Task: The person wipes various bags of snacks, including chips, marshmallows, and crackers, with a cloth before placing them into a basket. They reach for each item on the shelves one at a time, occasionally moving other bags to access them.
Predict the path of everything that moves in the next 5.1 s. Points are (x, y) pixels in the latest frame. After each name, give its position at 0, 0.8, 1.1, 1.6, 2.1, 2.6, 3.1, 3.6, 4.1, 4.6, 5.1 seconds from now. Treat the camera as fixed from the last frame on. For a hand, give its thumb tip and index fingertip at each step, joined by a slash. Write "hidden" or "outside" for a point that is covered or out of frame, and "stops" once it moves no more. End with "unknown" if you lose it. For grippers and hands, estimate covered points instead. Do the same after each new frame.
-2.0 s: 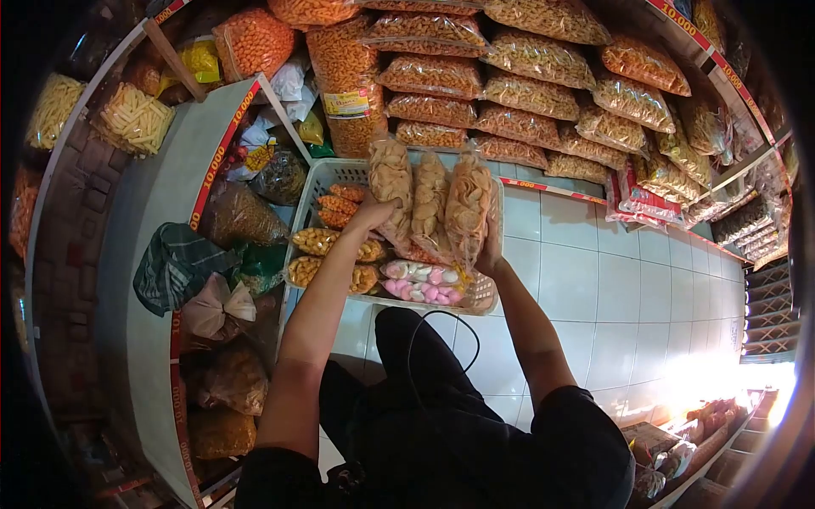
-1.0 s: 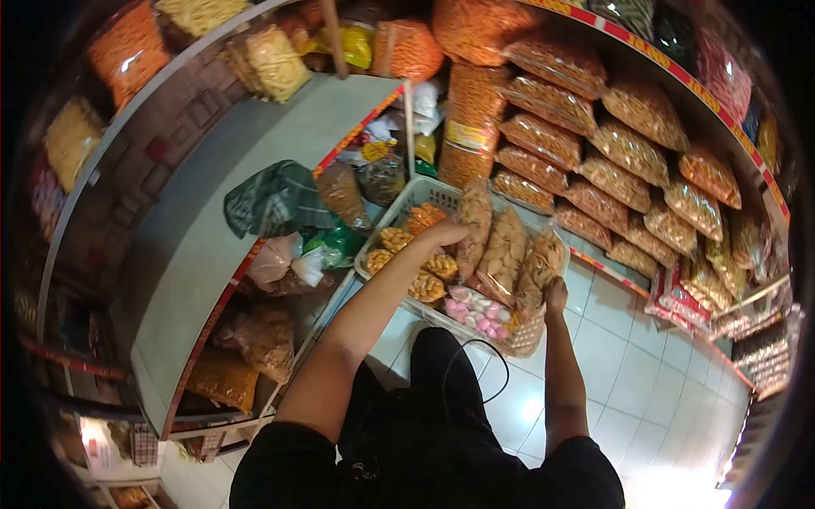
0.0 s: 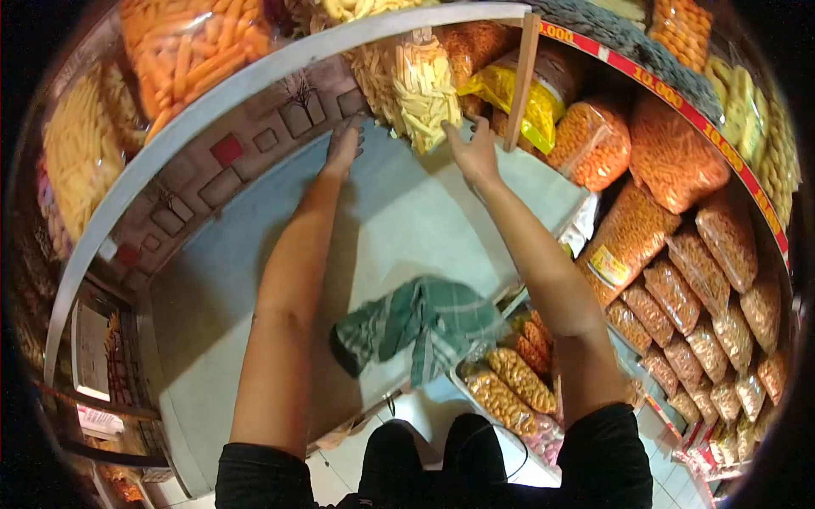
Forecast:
bag of yellow stick snacks: (372, 79) (376, 92) (365, 91) (330, 105) (295, 175) (245, 272) (247, 348) (397, 474) (578, 414) (576, 400) (568, 372)
bag of yellow stick snacks: (392, 87) (399, 88) (391, 91) (368, 107) (335, 135) (285, 201) (273, 238) (420, 280) (620, 364) (592, 399) (591, 398)
bag of yellow stick snacks: (427, 89) (430, 82) (423, 86) (420, 98) (411, 127) (366, 183) (366, 223) (603, 356) (665, 420) (625, 431) (607, 435)
left hand: (360, 113)/(360, 119) (348, 79)/(352, 77) (340, 91)/(348, 85) (324, 120)/(329, 123) (282, 175)/(314, 168) (242, 260)/(291, 233) (238, 323)/(289, 277) (356, 425)/(390, 333) (561, 408)/(539, 373) (569, 414)/(547, 391) (562, 386)/(541, 365)
right hand: (444, 125)/(473, 118) (416, 122)/(461, 97) (415, 120)/(460, 92) (419, 121)/(465, 96) (403, 171)/(437, 129) (352, 254)/(411, 188) (353, 306)/(399, 203) (577, 482)/(645, 301) (637, 459)/(660, 415) (603, 451)/(613, 430) (589, 450)/(593, 435)

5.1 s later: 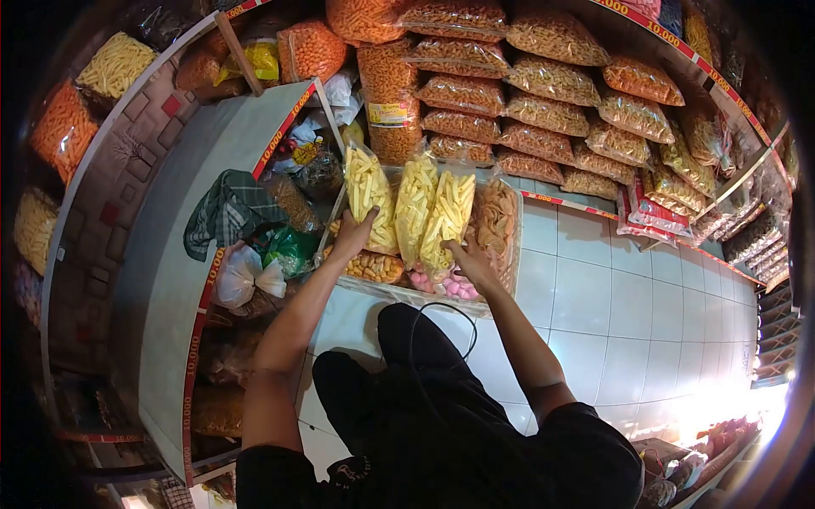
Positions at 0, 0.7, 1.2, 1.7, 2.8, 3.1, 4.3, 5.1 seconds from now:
green plaid cloth: (229, 210) (229, 210) (229, 210) (229, 210) (270, 254) (343, 309) (335, 238) (257, 301)
bag of yellow stick snacks: (368, 193) (352, 220) (345, 223) (328, 237) (328, 237) (328, 237) (297, 259) (296, 359)
bag of yellow stick snacks: (448, 219) (456, 234) (455, 235) (445, 242) (426, 266) stops
left hand: (375, 208)/(358, 209) (340, 217)/(330, 226) (336, 225)/(328, 234) (237, 210)/(223, 203) (221, 264)/(224, 270) (246, 245)/(256, 265) (296, 281)/(311, 266) (262, 357)/(278, 325)
right hand: (444, 243)/(458, 237) (473, 258)/(484, 244) (488, 250)/(501, 244) (461, 245)/(478, 236) (280, 279)/(266, 241) (303, 291)/(302, 277) (268, 230)/(272, 184) (281, 377)/(263, 343)

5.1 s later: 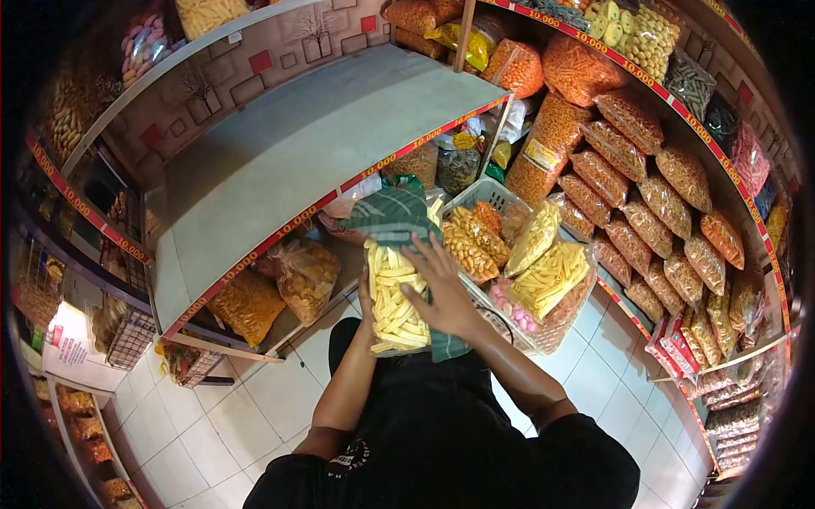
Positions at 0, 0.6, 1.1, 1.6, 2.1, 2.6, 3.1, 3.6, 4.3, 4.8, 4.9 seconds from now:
green plaid cloth: (397, 219) (418, 198) (420, 279) (410, 205) (439, 237) (483, 258) (523, 239) (450, 244) (491, 239) (473, 255) (461, 246)
bag of yellow stick snacks: (397, 286) (420, 286) (416, 271) (412, 282) (407, 283) (418, 291) (422, 299) (423, 310) (421, 296) (416, 283) (415, 277)
left hand: (363, 266)/(394, 250) (387, 275)/(415, 263) (383, 272)/(410, 261) (379, 273)/(400, 267) (371, 270)/(404, 260) (375, 279)/(408, 270) (372, 289)/(406, 279) (383, 267)/(419, 255) (387, 268)/(419, 261) (384, 254)/(418, 246) (383, 258)/(419, 251)
right hand: (404, 288)/(405, 250) (424, 245)/(427, 211) (396, 355)/(381, 320) (425, 242)/(425, 209) (444, 276)/(453, 245) (488, 236)/(497, 233) (542, 206)/(536, 190) (416, 257)/(402, 228) (483, 227)/(474, 215) (473, 236)/(462, 224) (458, 249)/(447, 239)

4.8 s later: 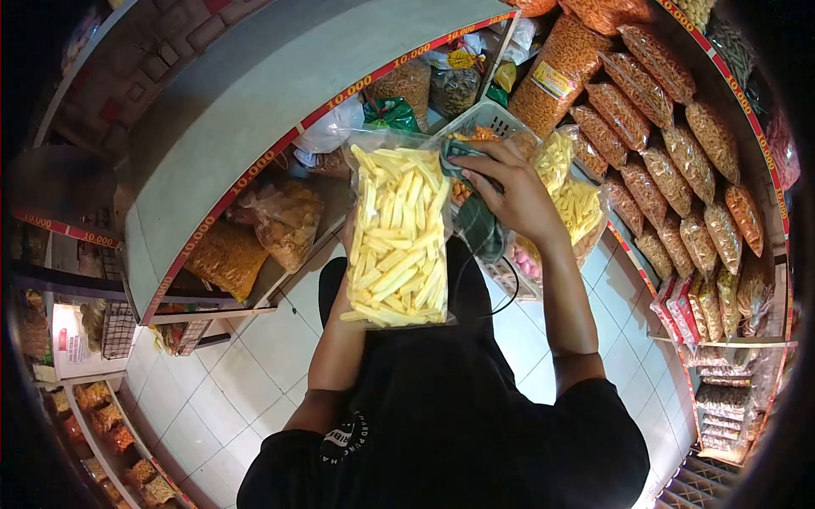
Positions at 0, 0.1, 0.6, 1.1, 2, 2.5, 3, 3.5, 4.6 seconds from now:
green plaid cloth: (471, 197) (456, 187) (435, 217) (420, 274) (405, 189) (380, 285) (411, 241) (410, 290) (473, 209)
bag of yellow stick snacks: (399, 235) (398, 228) (401, 229) (399, 225) (398, 250) (385, 212) (377, 216) (385, 217) (425, 222)
left hand: (359, 200)/(401, 188) (359, 204)/(403, 195) (369, 217)/(400, 204) (356, 197)/(397, 188) (363, 203)/(398, 191) (355, 213)/(385, 196) (352, 215)/(373, 198) (365, 225)/(388, 211) (381, 210)/(383, 199)
right hand: (469, 179)/(455, 163) (450, 197)/(435, 183) (437, 234)/(421, 217) (428, 299)/(405, 287) (383, 178)/(378, 160) (391, 306)/(369, 301) (409, 259)/(400, 237) (378, 322)/(351, 317) (453, 208)/(467, 190)

